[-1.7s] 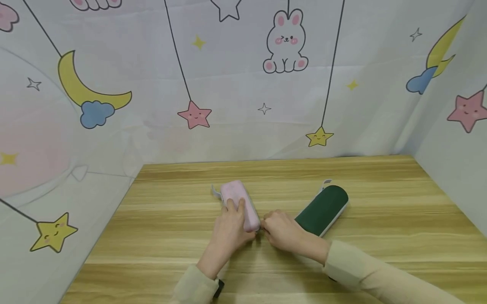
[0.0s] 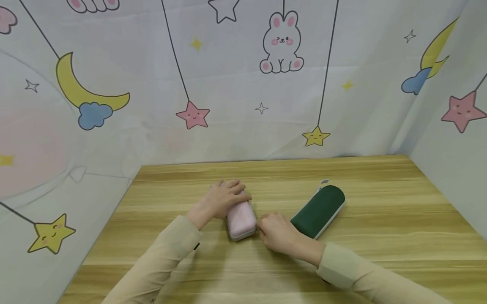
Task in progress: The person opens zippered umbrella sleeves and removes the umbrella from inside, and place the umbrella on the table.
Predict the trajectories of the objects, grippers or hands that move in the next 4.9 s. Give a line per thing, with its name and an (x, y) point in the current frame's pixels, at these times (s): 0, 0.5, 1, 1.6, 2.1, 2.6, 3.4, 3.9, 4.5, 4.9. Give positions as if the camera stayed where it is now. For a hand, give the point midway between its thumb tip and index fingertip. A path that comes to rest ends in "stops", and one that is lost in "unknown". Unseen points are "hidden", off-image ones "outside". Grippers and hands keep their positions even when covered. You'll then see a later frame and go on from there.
left hand: (235, 203) (235, 204) (234, 204) (233, 207) (231, 208) (229, 209) stops

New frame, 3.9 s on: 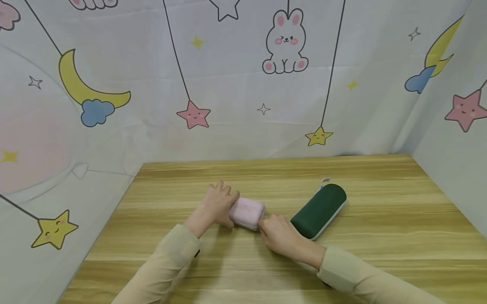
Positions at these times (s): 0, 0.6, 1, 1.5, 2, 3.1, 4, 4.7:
left hand: (231, 208) (231, 210) (231, 210) (227, 207) (219, 207) stops
right hand: (259, 230) (260, 229) (260, 229) (261, 228) (260, 228) (257, 231) (252, 230) (249, 230)

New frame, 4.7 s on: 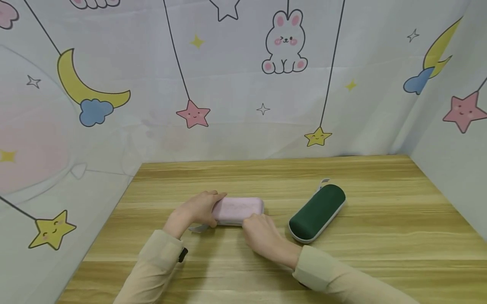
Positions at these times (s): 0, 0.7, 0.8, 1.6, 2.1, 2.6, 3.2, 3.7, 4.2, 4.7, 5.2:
left hand: (218, 207) (218, 207) (218, 207) (218, 208) (217, 208) (217, 207) (218, 207) (218, 210) (225, 211) (231, 209) (233, 209)
right hand: (248, 230) (243, 231) (242, 231) (237, 230) (234, 231) (229, 231) (226, 231) (231, 232) (235, 227) (241, 218) (246, 202)

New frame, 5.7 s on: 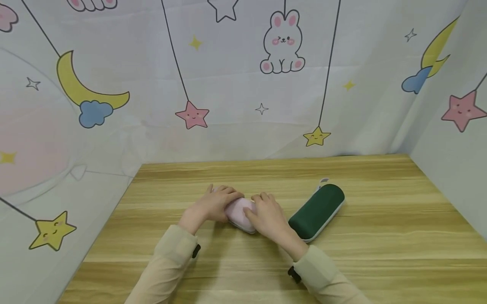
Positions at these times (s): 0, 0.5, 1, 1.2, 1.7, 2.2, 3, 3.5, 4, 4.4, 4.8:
pink zippered umbrella case: (238, 211) (237, 211) (236, 210) (236, 210) (235, 210) (234, 209) (234, 208) (233, 208) (232, 206) stops
left hand: (233, 207) (231, 205) (232, 203) (231, 203) (241, 204) (246, 207) (246, 208) (243, 206) (235, 203) (229, 200) (221, 195)
right hand: (244, 203) (246, 207) (246, 211) (247, 214) (248, 220) (246, 220) (245, 220) (243, 215) (242, 215) (243, 215) (244, 219)

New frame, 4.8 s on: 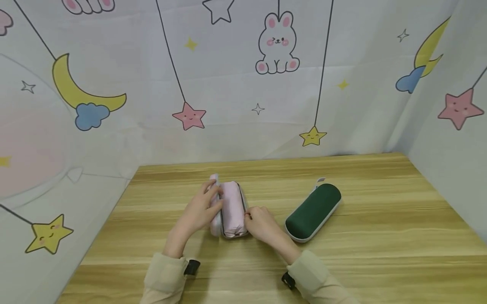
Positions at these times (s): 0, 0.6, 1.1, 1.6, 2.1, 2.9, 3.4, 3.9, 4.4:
pink zippered umbrella case: (228, 208) (225, 209) (221, 210) (219, 210) (217, 211) stops
left hand: (220, 196) (209, 198) (204, 200) (202, 199) (196, 196) stops
right hand: (243, 219) (240, 216) (236, 209) (227, 201) (225, 203) (223, 199) (225, 198) (223, 195) (223, 191)

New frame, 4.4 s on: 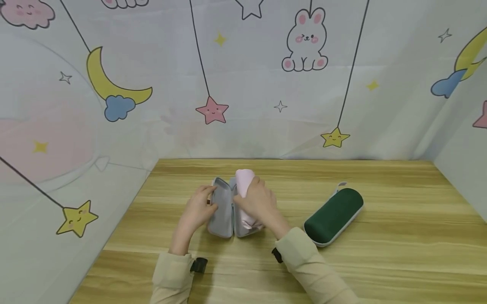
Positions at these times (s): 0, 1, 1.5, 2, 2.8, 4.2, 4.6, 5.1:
folded pink umbrella: (248, 199) (268, 201) (268, 205) stops
left hand: (213, 194) (212, 196) (212, 195) (211, 196) (209, 193) (217, 192) (223, 194) (236, 192)
right hand: (242, 189) (260, 189) (261, 195) (262, 196) (264, 190) (264, 187) (264, 189) (268, 187)

